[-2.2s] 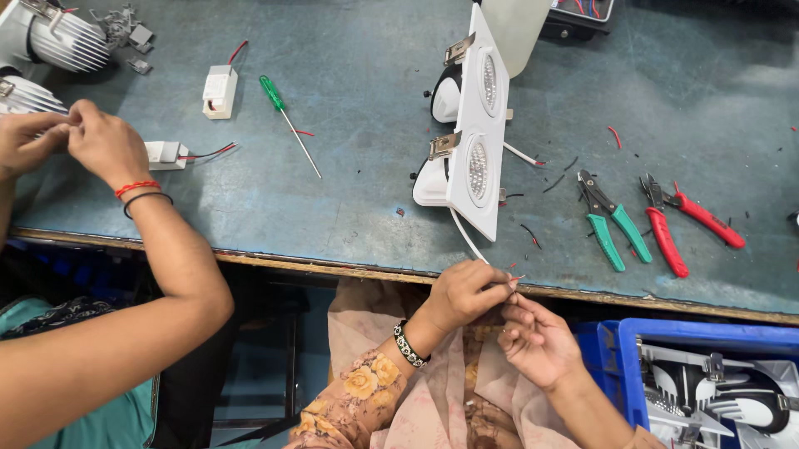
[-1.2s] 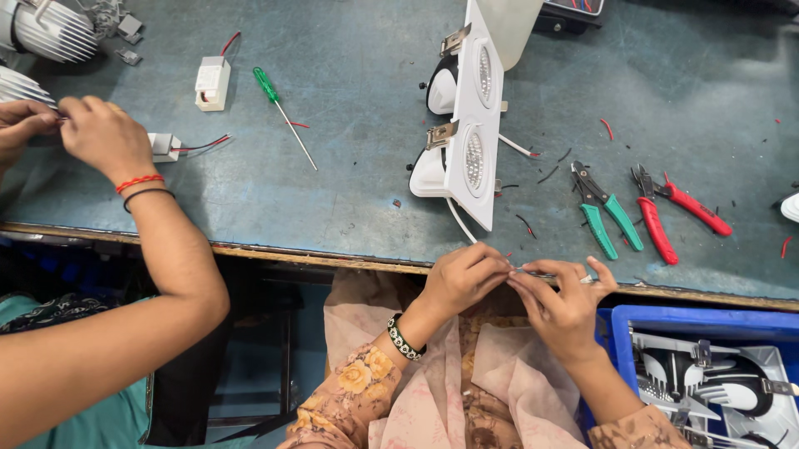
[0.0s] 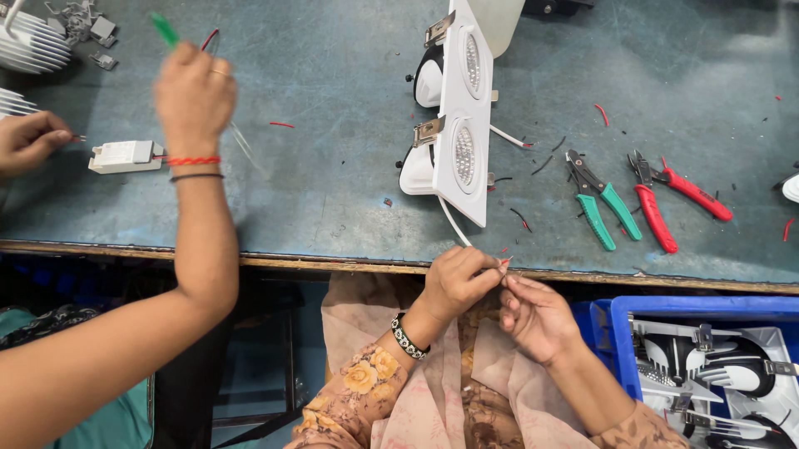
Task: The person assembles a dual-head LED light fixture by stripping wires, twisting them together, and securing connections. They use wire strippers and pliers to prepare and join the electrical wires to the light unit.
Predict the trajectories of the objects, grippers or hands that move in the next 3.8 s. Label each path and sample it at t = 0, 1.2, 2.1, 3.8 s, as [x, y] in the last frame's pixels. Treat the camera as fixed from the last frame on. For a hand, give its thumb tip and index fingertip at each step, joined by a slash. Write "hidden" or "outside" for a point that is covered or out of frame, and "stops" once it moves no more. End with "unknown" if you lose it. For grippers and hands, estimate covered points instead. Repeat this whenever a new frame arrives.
left hand: [501, 275]/[493, 276] [493, 268]/[486, 266] [497, 269]/[487, 274] [496, 255]/[487, 258]
right hand: [518, 280]/[506, 280] [504, 274]/[509, 268] [503, 296]/[503, 310] unknown

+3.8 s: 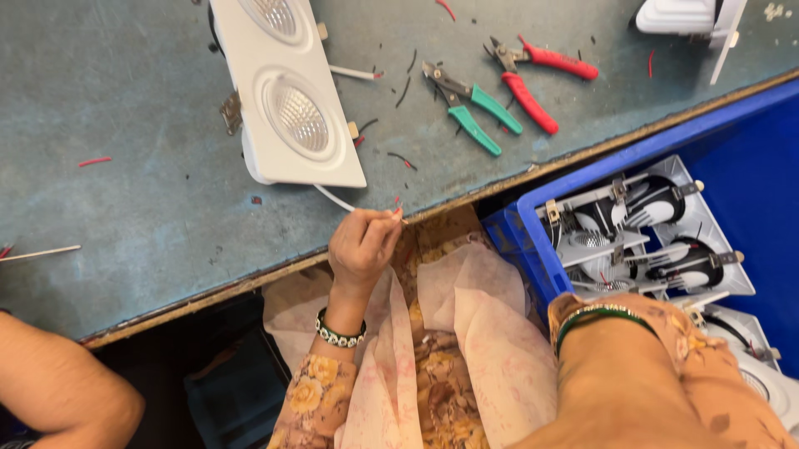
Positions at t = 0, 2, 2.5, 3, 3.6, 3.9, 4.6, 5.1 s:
left hand: [400, 213]/[389, 222] [397, 218]/[387, 225] [396, 218]/[386, 225] [397, 216]/[385, 222] [401, 217]/[393, 220] [401, 224]/[391, 226] [407, 232]/[405, 231] [408, 229]/[406, 226]

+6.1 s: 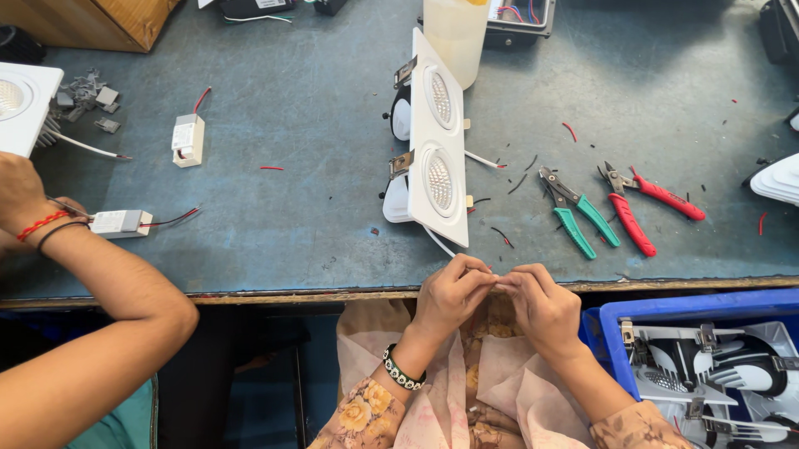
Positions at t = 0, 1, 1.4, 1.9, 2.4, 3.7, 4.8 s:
left hand: [493, 282]/[490, 278] [491, 287]/[485, 288] [486, 281]/[481, 277] [488, 284]/[484, 276] [485, 286]/[484, 277] [486, 287]/[484, 277] [468, 274]/[460, 266]
right hand: [506, 282]/[511, 278] [505, 290]/[494, 300] [518, 295]/[507, 308] [502, 288]/[499, 274] [500, 285]/[498, 278] [499, 286]/[500, 273] [541, 264]/[529, 273]

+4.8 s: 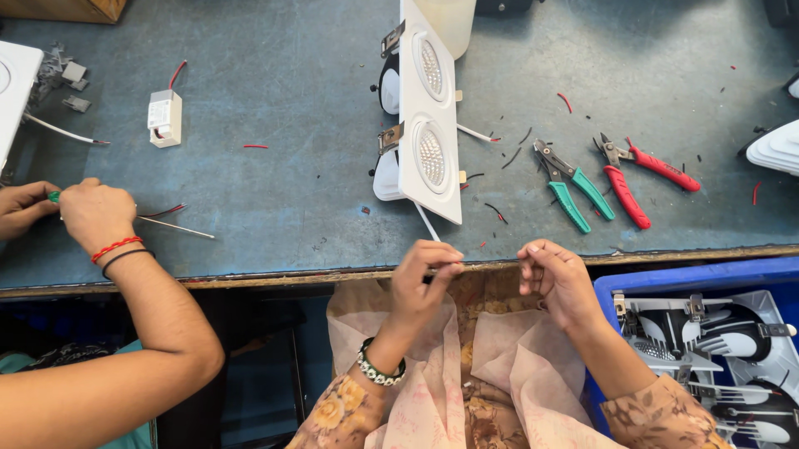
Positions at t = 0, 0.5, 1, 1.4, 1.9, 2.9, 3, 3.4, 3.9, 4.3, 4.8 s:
white dual-head LED light fixture: [427, 115] [427, 115] [384, 128] [363, 132] [355, 147] [393, 193] [392, 192] [398, 191] [402, 191] stops
left hand: [460, 262]/[452, 253] [408, 206]/[378, 177] [300, 164]/[291, 153] [384, 222]/[396, 204] [431, 215]/[430, 210] [490, 267]/[492, 257] [490, 266]/[490, 257] [489, 269]/[490, 263] [486, 272]/[488, 267] stops
right hand: [534, 248]/[522, 258] [532, 250]/[523, 254] [529, 253]/[523, 255] [527, 259]/[521, 260] [522, 267]/[516, 268] [503, 265]/[505, 260] [504, 264]/[505, 263] [503, 268]/[502, 269] [508, 275]/[499, 281] [517, 293]/[513, 295] [503, 280]/[504, 269]

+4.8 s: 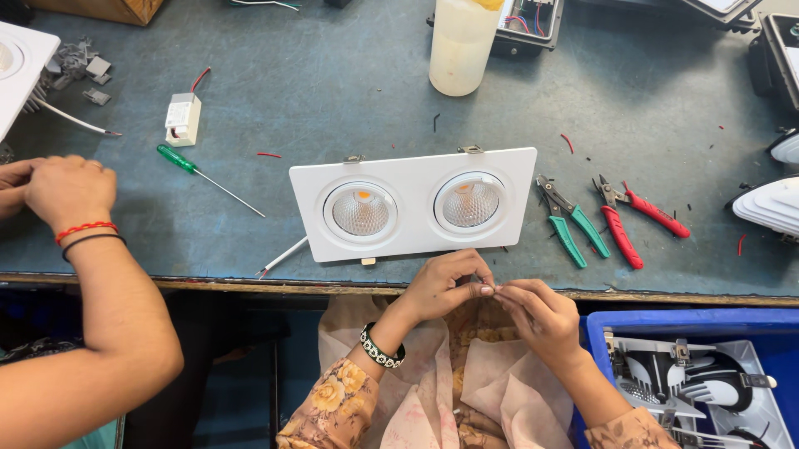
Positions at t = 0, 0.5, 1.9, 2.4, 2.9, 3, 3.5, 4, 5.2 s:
right hand: [501, 296]/[504, 285] [503, 294]/[505, 294] [511, 295]/[513, 280] [502, 295]/[504, 284] [508, 288]/[510, 287] [509, 293]/[511, 291] [512, 304]/[508, 309] [503, 306]/[507, 288] [509, 302]/[502, 307]

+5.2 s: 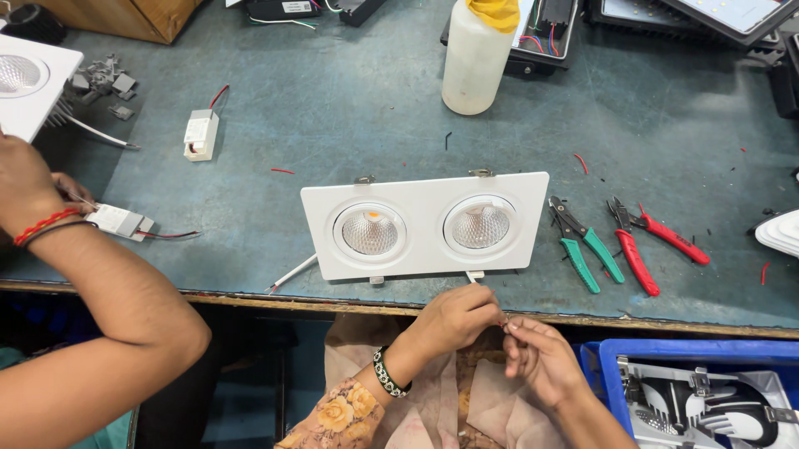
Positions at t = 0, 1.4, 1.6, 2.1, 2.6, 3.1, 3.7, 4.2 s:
white dual-head LED light fixture: [424, 227] [418, 226] [427, 228] [422, 229] [419, 223] [415, 224] [412, 224] [401, 219]

